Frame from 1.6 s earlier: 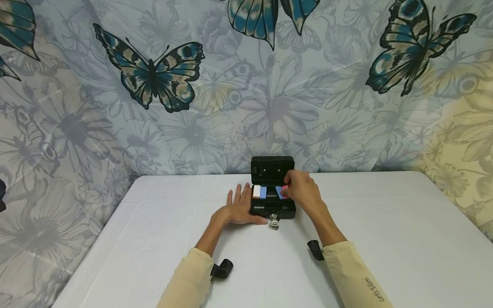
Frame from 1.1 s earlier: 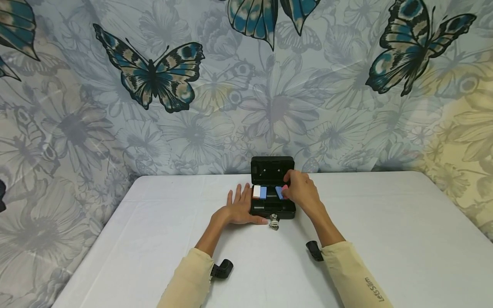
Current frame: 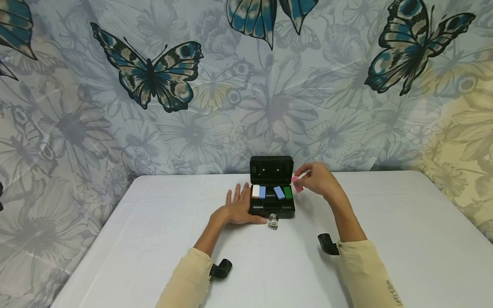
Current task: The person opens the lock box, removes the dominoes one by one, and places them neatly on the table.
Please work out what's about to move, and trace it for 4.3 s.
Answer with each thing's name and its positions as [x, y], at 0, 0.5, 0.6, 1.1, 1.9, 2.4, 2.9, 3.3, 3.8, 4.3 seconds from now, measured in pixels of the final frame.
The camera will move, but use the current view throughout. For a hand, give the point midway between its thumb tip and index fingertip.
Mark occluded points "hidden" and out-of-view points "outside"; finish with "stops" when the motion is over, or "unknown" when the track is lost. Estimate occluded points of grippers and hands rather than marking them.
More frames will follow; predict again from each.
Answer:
pink domino: [297, 184] [305, 187] [308, 189] [314, 199] [318, 201] stops
right hand: [302, 180] [310, 185] [313, 187] [321, 196] [328, 200] [327, 201] [327, 201] [329, 199] [324, 195] [319, 188]

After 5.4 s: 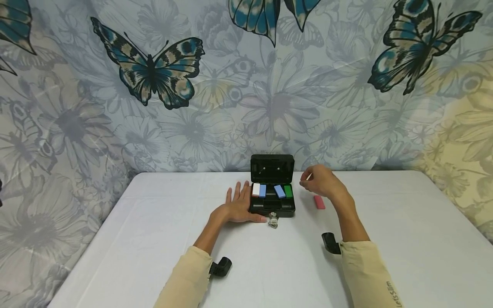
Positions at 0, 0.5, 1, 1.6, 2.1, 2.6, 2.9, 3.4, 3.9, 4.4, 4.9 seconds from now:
right hand: [309, 184] [304, 184] [300, 185] [290, 184] [286, 187] stops

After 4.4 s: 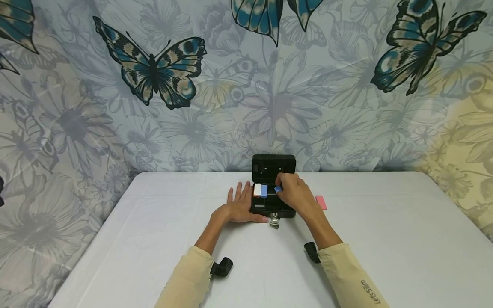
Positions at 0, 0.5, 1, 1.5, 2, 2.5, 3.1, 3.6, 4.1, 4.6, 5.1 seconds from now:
blue domino: [279, 190] [278, 189] [277, 187] [282, 182] [291, 179] [304, 179] [319, 188] [329, 198] stops
right hand: [285, 189] [285, 189] [284, 186] [289, 179] [298, 177] [310, 177] [326, 187] [337, 196] [338, 201] stops

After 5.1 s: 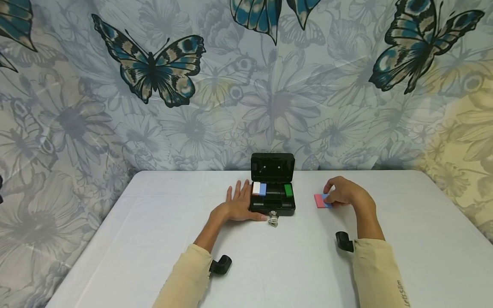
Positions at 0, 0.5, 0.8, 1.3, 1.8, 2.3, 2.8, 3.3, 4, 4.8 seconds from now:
right hand: [334, 200] [334, 194] [328, 189] [320, 187] [314, 186] [308, 186] [300, 187] [298, 188] stops

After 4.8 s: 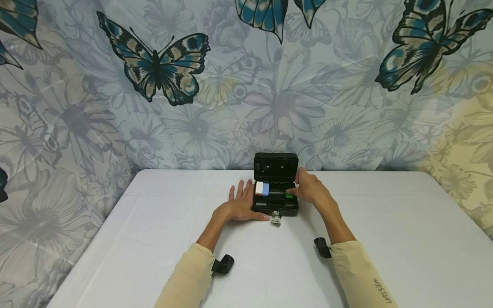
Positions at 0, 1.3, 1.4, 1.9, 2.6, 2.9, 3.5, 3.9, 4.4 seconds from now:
green domino: [290, 193] [287, 195] [287, 195] [287, 189] [289, 184] [289, 184] [292, 183] [296, 182] [301, 180]
right hand: [299, 189] [294, 194] [294, 194] [293, 190] [294, 181] [295, 182] [298, 179] [301, 178] [306, 176]

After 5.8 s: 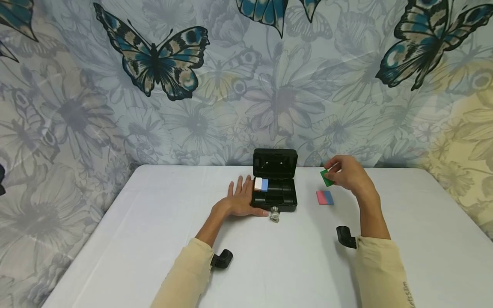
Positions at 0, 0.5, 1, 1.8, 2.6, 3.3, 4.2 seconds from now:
green domino: [327, 178] [332, 180] [333, 180] [338, 188] [337, 196] [337, 197] hidden
right hand: [333, 173] [337, 175] [339, 175] [345, 185] [346, 192] [346, 195] unknown

